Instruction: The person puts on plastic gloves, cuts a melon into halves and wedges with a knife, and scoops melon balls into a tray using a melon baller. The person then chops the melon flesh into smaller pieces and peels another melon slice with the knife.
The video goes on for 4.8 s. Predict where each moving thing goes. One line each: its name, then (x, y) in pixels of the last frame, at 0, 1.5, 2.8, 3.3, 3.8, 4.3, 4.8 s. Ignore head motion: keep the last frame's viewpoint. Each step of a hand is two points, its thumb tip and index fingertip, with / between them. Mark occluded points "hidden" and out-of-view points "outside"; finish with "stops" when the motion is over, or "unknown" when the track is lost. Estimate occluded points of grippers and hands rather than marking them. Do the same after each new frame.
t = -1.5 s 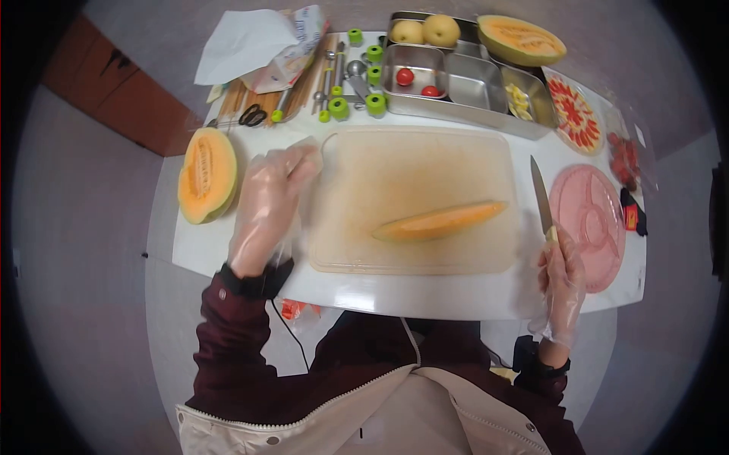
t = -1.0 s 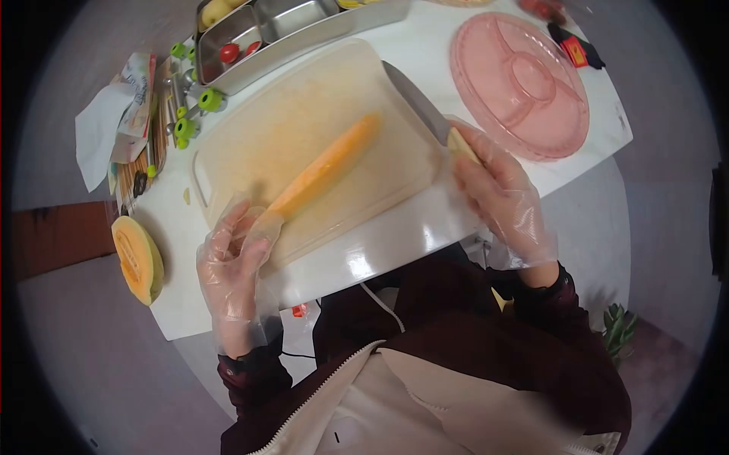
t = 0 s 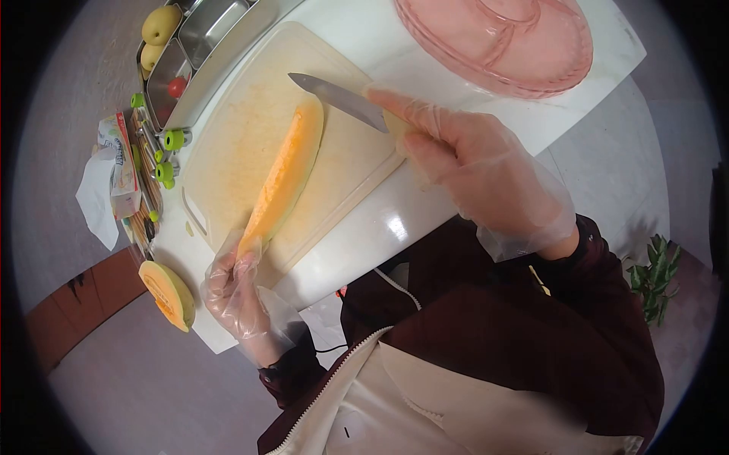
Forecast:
kitchen knife with cream handle: (370, 114) (376, 101) (366, 112) (357, 119) (349, 132) (334, 148) (332, 155)
left hand: (243, 253)/(243, 250) (237, 246)/(229, 237) (239, 252)/(232, 251) (242, 254)/(236, 251) (251, 256)/(247, 253) (258, 260)/(255, 258) (262, 259)/(258, 255)
right hand: (416, 139)/(381, 93) (412, 110)/(395, 95) (396, 121)/(371, 103) (389, 141)/(357, 112) (374, 149)/(346, 114) (359, 162)/(333, 131) (353, 173)/(334, 138)

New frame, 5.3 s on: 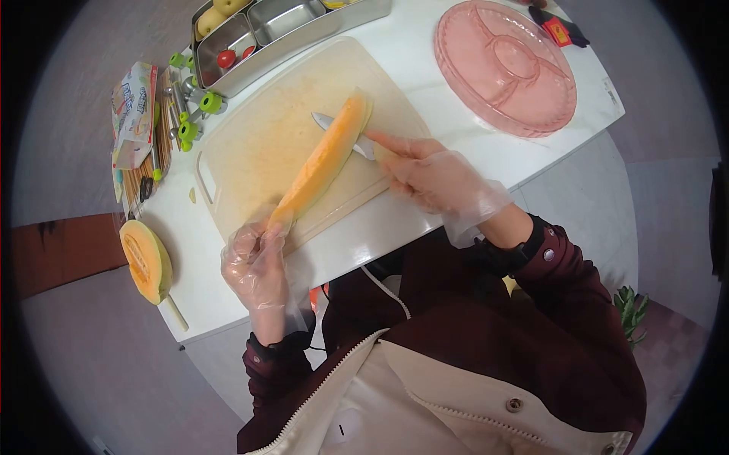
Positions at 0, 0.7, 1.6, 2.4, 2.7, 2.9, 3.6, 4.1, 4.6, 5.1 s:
kitchen knife with cream handle: (366, 148) (391, 147) (368, 145) (379, 161) (355, 183) (362, 174) (383, 128) (323, 219) (324, 226) (316, 236)
long melon wedge: (326, 162) (319, 159) (308, 154) (317, 167) (326, 158) (312, 162) (301, 169) (284, 183) stops
left hand: (275, 228)/(272, 223) (271, 224)/(264, 245) (269, 221)/(264, 229) (260, 231)/(254, 235) (271, 226)/(264, 233) (263, 227)/(257, 234) (257, 235)/(252, 230) (261, 238)/(249, 234) (274, 244)/(262, 245) (274, 241)/(261, 248)
right hand: (387, 162)/(368, 134) (417, 156)/(397, 145) (390, 158)/(380, 163) (398, 167)/(384, 171) (377, 192)/(369, 197) (377, 187)/(372, 193) (421, 162)/(404, 118) (388, 243)/(335, 212) (387, 254)/(336, 215) (381, 263)/(326, 230)

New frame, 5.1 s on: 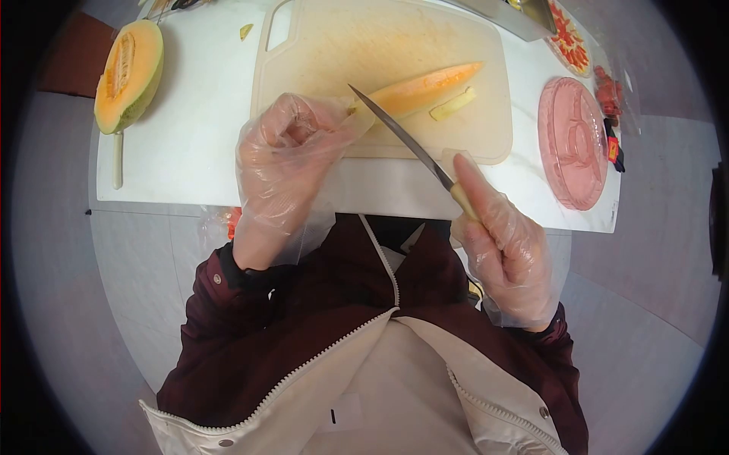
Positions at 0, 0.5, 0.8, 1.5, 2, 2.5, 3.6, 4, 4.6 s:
kitchen knife with cream handle: (427, 160) (422, 158) (419, 157) (399, 154) (401, 162) (399, 161) (398, 156) stops
left hand: (342, 134)/(326, 131) (346, 148)/(339, 144) (347, 146)/(340, 142) (331, 130)/(322, 133) (334, 133)/(330, 128) (337, 140)/(330, 137) (334, 129)/(323, 124) (335, 130)/(328, 121) (340, 129)/(333, 122)
right hand: (474, 226)/(458, 163) (471, 227)/(459, 160) (465, 223)/(451, 155) (444, 214)/(430, 155) (443, 225)/(433, 160) (444, 222)/(430, 160) (442, 211)/(430, 157) (449, 215)/(433, 162) (449, 210)/(428, 158)

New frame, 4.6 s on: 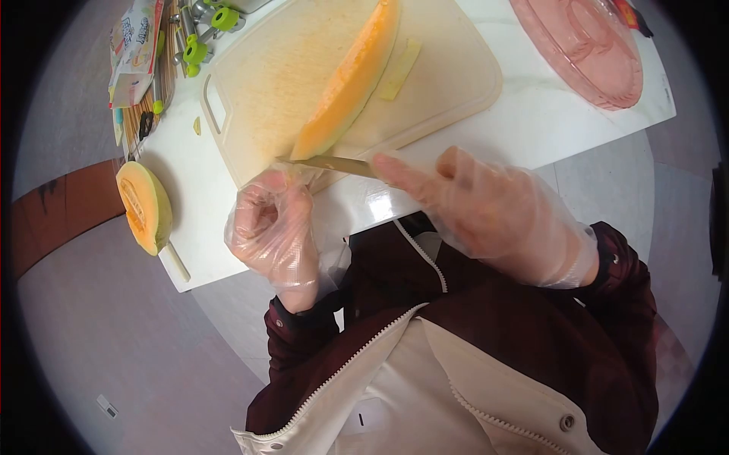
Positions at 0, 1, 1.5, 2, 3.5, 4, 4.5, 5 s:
kitchen knife with cream handle: (360, 168) (365, 165) (372, 166) (375, 160) (385, 132) (492, 107) outside outside
long melon wedge: (350, 83) (356, 81) (357, 80) (358, 78) (369, 68) (369, 68) (390, 52) (432, 17)
strip of melon peel: hidden (311, 174) (311, 173) (315, 170) (286, 160) (331, 147) (394, 101) (427, 89)
left hand: (296, 178)/(284, 177) (312, 180)/(301, 178) (318, 178)/(305, 175) (318, 178)/(305, 174) (275, 182)/(262, 186) (305, 171)/(301, 164) (363, 101)/(354, 107) (391, 91)/(388, 81)
right hand: (449, 193)/(387, 159) (454, 192)/(390, 156) (459, 196)/(397, 156) (460, 190)/(403, 152) (465, 166)/(415, 123) (512, 156)/(502, 81) (473, 51)/(467, 49) (506, 35)/(499, 32)

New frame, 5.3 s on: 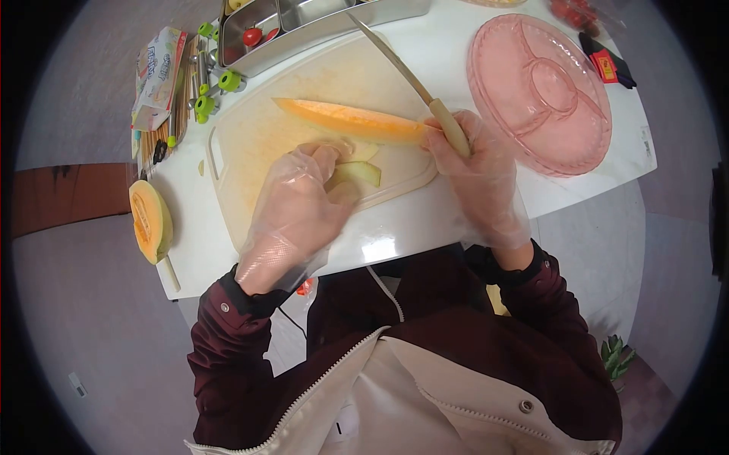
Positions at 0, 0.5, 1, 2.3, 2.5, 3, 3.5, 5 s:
kitchen knife with cream handle: (419, 89) (418, 95) (428, 88) (428, 74) (432, 73) (430, 71) (385, 54) (271, 262)
long melon wedge: (355, 121) (358, 121) (364, 121) (341, 127) (345, 127) (373, 125) (342, 128) (259, 177)
strip of melon peel: (364, 151) (369, 156) (373, 153) (197, 171) stops
strip of melon peel: (357, 173) (359, 173) (369, 172) (201, 172) stops
left hand: (347, 185)/(344, 158) (352, 178)/(342, 165) (358, 174)/(365, 154) (180, 175)/(177, 169) (201, 154)/(182, 121) (343, 144)/(352, 105) (278, 95)/(290, 81) (213, 149)/(266, 145)
right hand: (431, 132)/(432, 125) (433, 136)/(436, 129) (441, 134)/(441, 126) (435, 128)/(429, 114) (436, 127)/(430, 113) (434, 129)/(430, 108) (386, 130)/(385, 77) (343, 268)/(292, 257)

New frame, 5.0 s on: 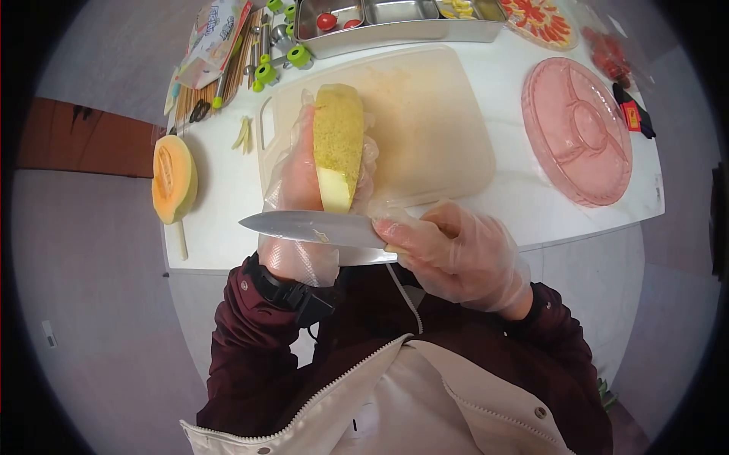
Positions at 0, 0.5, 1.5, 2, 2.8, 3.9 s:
kitchen knife with cream handle: (342, 230) (340, 230) (354, 228) (348, 216) (373, 196) (338, 228)
long melon wedge: (338, 146) (340, 148) (353, 163) (358, 167) (340, 166) (339, 169)
strip of melon peel: hidden hidden (363, 220) (363, 222) (347, 214) (387, 180)
left hand: (297, 104)/(358, 115) (303, 102)/(354, 116) (383, 175)/(365, 111) (349, 156)/(377, 128) (370, 184)/(356, 145) (332, 144)/(337, 126)
right hand: (409, 250)/(377, 225) (411, 251)/(378, 227) (438, 241)/(406, 220) (429, 229)/(397, 201) (444, 223)/(416, 187) (418, 254)/(371, 220)

